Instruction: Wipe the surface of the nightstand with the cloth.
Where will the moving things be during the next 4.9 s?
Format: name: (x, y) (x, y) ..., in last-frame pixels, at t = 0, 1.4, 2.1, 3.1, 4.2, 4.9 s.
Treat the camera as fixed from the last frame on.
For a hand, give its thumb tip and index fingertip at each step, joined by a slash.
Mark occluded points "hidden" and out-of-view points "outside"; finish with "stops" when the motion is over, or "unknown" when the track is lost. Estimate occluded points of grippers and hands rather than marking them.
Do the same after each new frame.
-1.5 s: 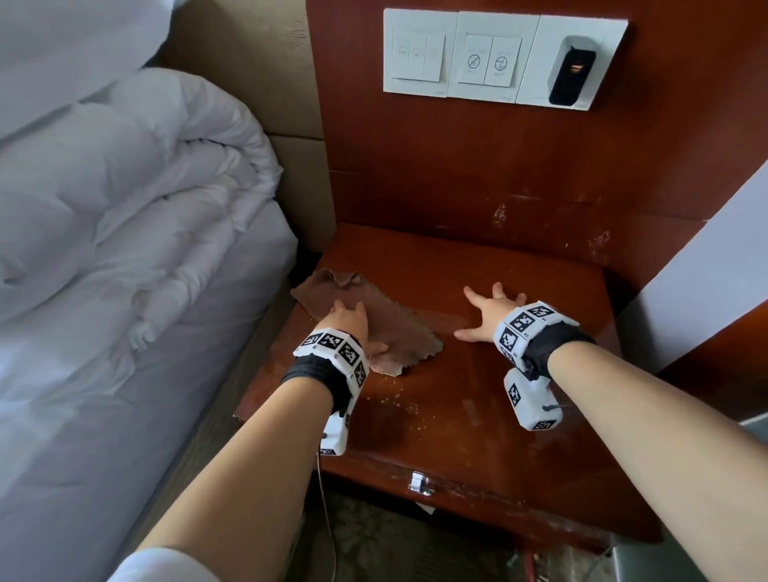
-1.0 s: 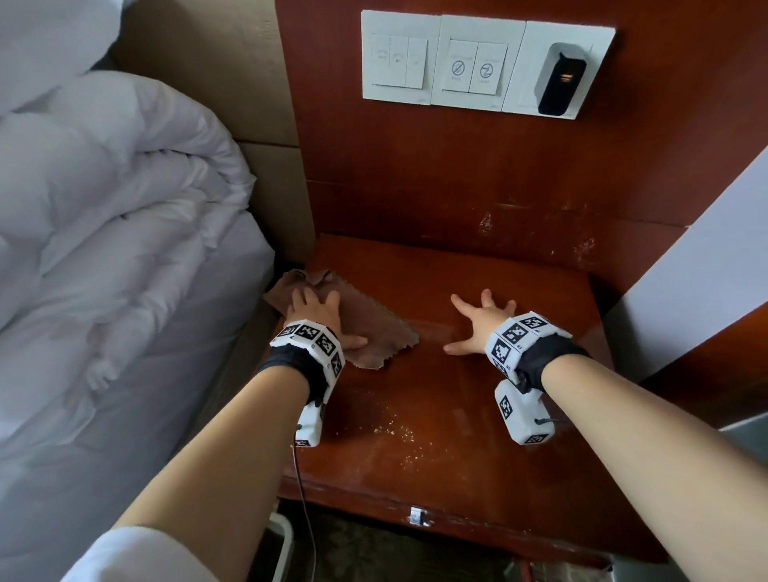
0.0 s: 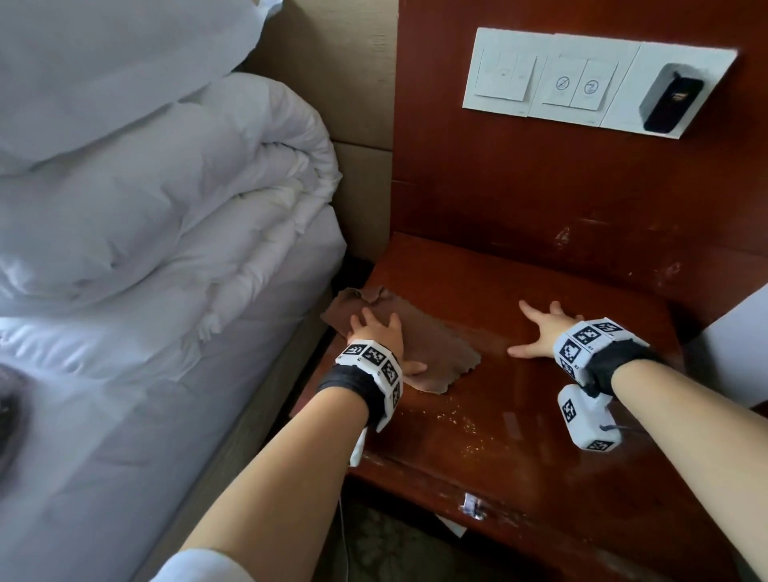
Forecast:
brown cloth: (404, 338) (409, 315) (399, 353) (361, 415) (449, 430) (560, 455)
left hand: (421, 367)/(392, 310) (428, 337)/(392, 287) (418, 383)/(386, 322) (353, 433)/(332, 365) (361, 422)/(347, 355) (465, 407)/(454, 348)
right hand: (508, 353)/(522, 302) (503, 351)/(513, 298) (504, 345)/(516, 310) (365, 423)/(351, 379) (418, 456)/(406, 414) (533, 459)/(517, 401)

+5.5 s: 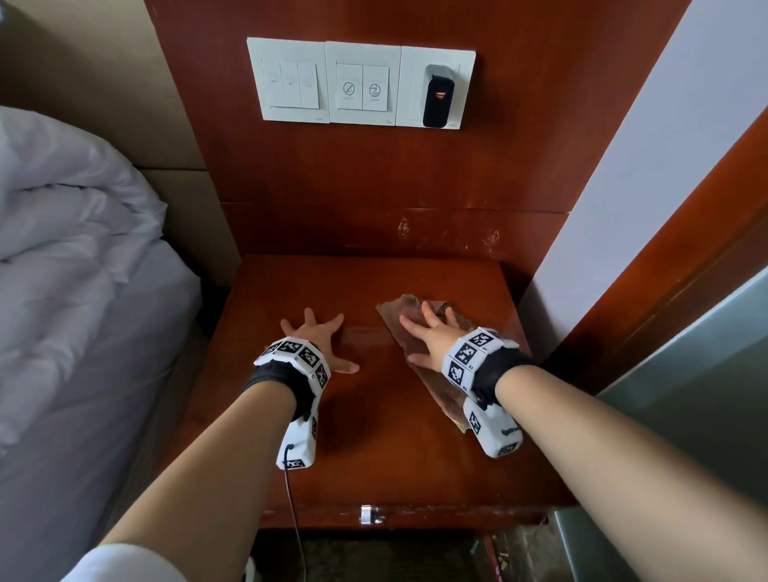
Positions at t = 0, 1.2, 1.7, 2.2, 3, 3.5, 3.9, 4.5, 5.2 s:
brown cloth: (432, 354) (428, 316) (422, 311) (422, 302) (462, 340) (450, 356) (437, 329) (425, 295) (419, 338)
left hand: (357, 367)/(341, 310) (364, 329)/(343, 278) (367, 324)/(346, 272) (366, 321)/(347, 270) (355, 366)/(339, 308) (345, 383)/(335, 316) (349, 361)/(338, 301) (354, 339)/(342, 285) (357, 334)/(343, 280)
right hand: (409, 359)/(400, 319) (407, 321)/(402, 285) (398, 316)/(397, 282) (391, 306)/(395, 278) (432, 342)/(437, 307) (418, 360)/(422, 319) (406, 334)/(411, 296) (397, 299)/(403, 267) (392, 347)/(394, 308)

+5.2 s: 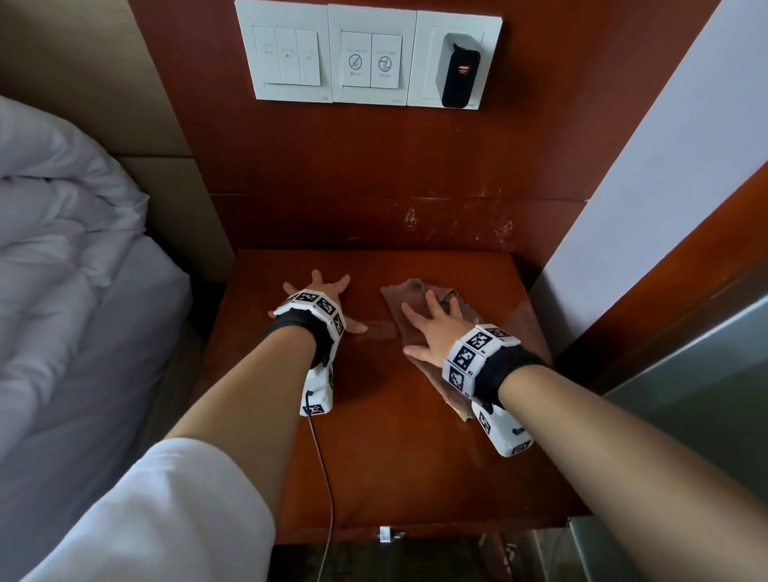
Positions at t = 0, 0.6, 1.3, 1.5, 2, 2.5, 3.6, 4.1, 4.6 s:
brown cloth: (432, 338) (401, 364) (358, 340) (358, 351) (360, 374) (344, 345) (427, 338) (457, 363) (489, 357)
left hand: (364, 335)/(346, 276) (299, 379)/(299, 310) (284, 415)/(280, 334) (285, 415)/(279, 334) (286, 412)/(279, 333) (288, 408)/(281, 329) (293, 394)/(280, 322) (318, 386)/(281, 322) (352, 381)/(332, 308)
right hand: (404, 348)/(403, 306) (370, 378)/(368, 330) (321, 355)/(323, 310) (324, 367)/(321, 320) (325, 393)/(319, 338) (310, 361)/(308, 313) (391, 346)/(399, 302) (427, 370)/(429, 324) (456, 360)/(460, 315)

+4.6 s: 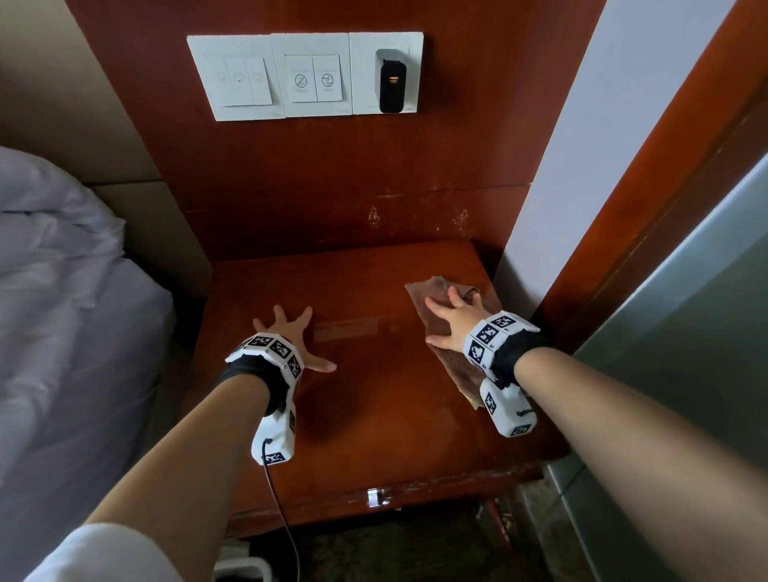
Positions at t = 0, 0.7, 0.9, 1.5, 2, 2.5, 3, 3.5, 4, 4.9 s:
brown cloth: (456, 334) (440, 291) (437, 278) (439, 285) (431, 324) (395, 311) (384, 291) (438, 292) (460, 319) (397, 339)
left hand: (332, 369)/(309, 306) (334, 363)/(313, 299) (334, 363)/(314, 298) (334, 355)/(316, 293) (334, 352)/(315, 289) (336, 350)/(316, 289) (335, 350)/(316, 287) (334, 346)/(316, 286) (334, 342)/(316, 284) (328, 370)/(310, 301)
right hand: (427, 339)/(427, 300) (413, 296)/(418, 264) (409, 283)/(416, 252) (410, 290)/(417, 261) (401, 332)/(401, 295) (368, 323)/(367, 286) (358, 302)/(358, 269) (410, 299)/(413, 265) (432, 325)/(432, 288) (369, 352)/(364, 310)

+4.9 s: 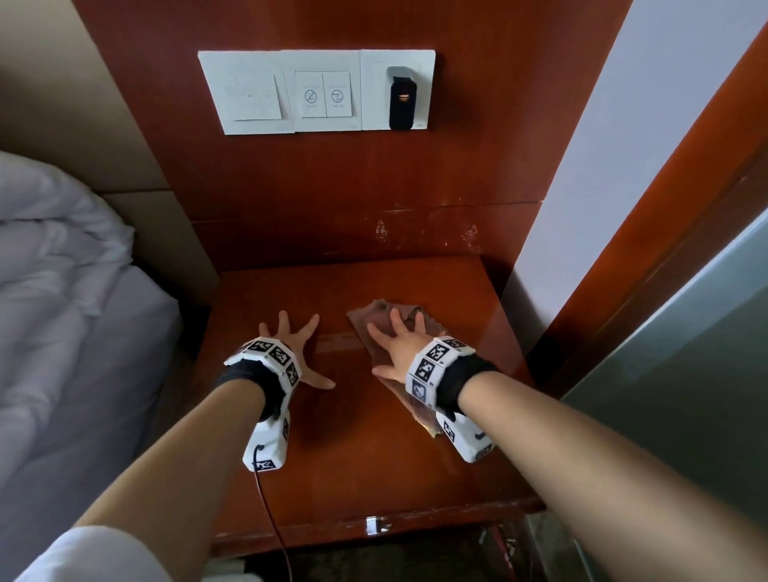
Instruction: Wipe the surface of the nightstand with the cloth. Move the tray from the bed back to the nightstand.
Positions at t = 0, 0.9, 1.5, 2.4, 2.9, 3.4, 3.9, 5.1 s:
brown cloth: (402, 358) (389, 296) (447, 310) (468, 440) (482, 525) (499, 549) stops
left hand: (331, 387)/(315, 314) (334, 371)/(321, 302) (332, 358)/(319, 292) (346, 463)/(326, 385) (331, 493)/(303, 439) outside outside unknown
right hand: (372, 370)/(369, 326) (366, 307)/(367, 273) (420, 316)/(425, 283) (434, 423)/(437, 371) (428, 471)/(438, 424) outside/(244, 523) outside outside

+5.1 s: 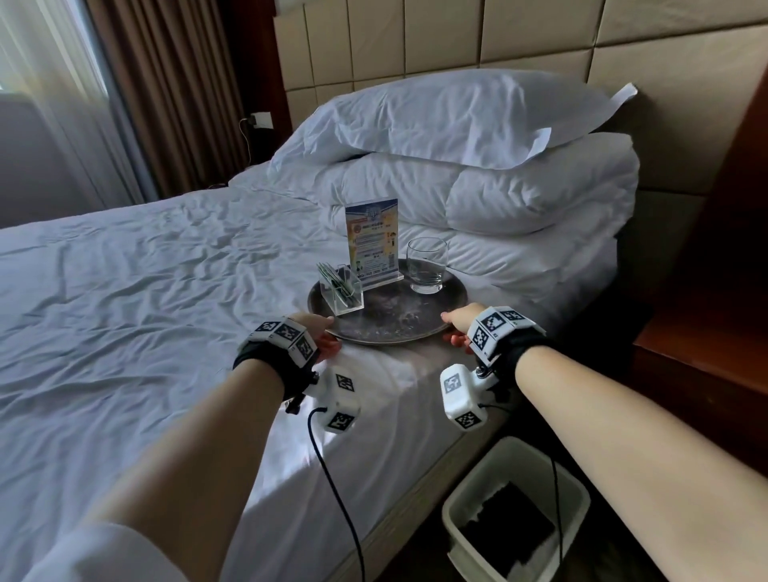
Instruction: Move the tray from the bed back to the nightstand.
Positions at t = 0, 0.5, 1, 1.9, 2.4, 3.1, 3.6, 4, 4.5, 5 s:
round metal tray with glass, sign and sachet holder: (388, 305) (391, 320) (392, 327) (544, 315) (732, 363) outside (767, 298) (763, 298) outside outside
left hand: (333, 320)/(332, 338) (328, 347)/(329, 353) (325, 340)/(321, 356) (438, 315)/(443, 331) (608, 339)/(613, 348) (671, 298)/(668, 305) (677, 284)/(671, 291) (679, 284)/(680, 288) (682, 287)/(678, 295) (763, 292)/(763, 300)
right hand: (439, 315)/(448, 328) (453, 344)/(459, 350) (456, 329)/(468, 347) (663, 330)/(675, 356) outside outside outside unknown

